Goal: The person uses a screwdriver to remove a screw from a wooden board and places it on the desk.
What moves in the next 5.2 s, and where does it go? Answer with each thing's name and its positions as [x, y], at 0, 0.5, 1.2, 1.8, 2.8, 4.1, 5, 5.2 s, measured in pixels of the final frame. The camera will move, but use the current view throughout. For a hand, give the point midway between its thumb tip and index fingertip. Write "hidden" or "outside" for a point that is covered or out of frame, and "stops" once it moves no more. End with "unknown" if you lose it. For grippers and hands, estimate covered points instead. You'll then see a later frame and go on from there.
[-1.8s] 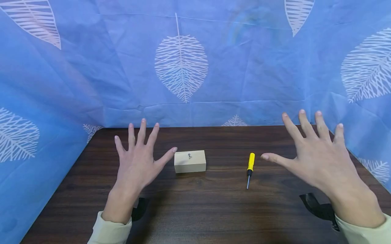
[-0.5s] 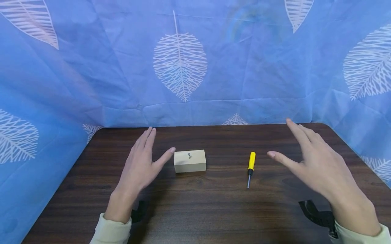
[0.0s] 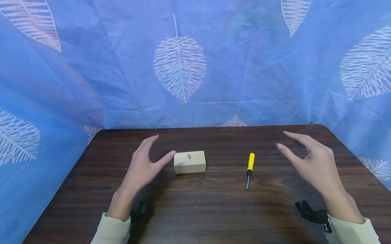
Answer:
yellow-handled screwdriver: [250, 168] [250, 168] [250, 168] [250, 168] [251, 167] [257, 152] [240, 148] [232, 146]
left hand: [170, 143] [171, 150] [178, 160] [186, 161] stops
right hand: [286, 139] [278, 149] [273, 155] [261, 158] [254, 166] [265, 148] [248, 143] [240, 142]

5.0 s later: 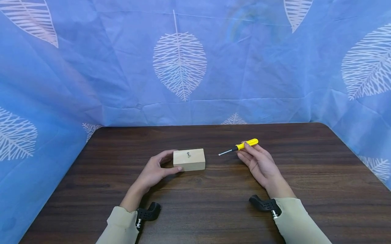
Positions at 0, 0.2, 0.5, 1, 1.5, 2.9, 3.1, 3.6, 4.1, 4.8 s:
yellow-handled screwdriver: [240, 146] [232, 145] [222, 143] [218, 136] [201, 133] [188, 135] stops
right hand: [248, 142] [240, 140] [230, 138] [221, 131] [204, 129] [188, 131] stops

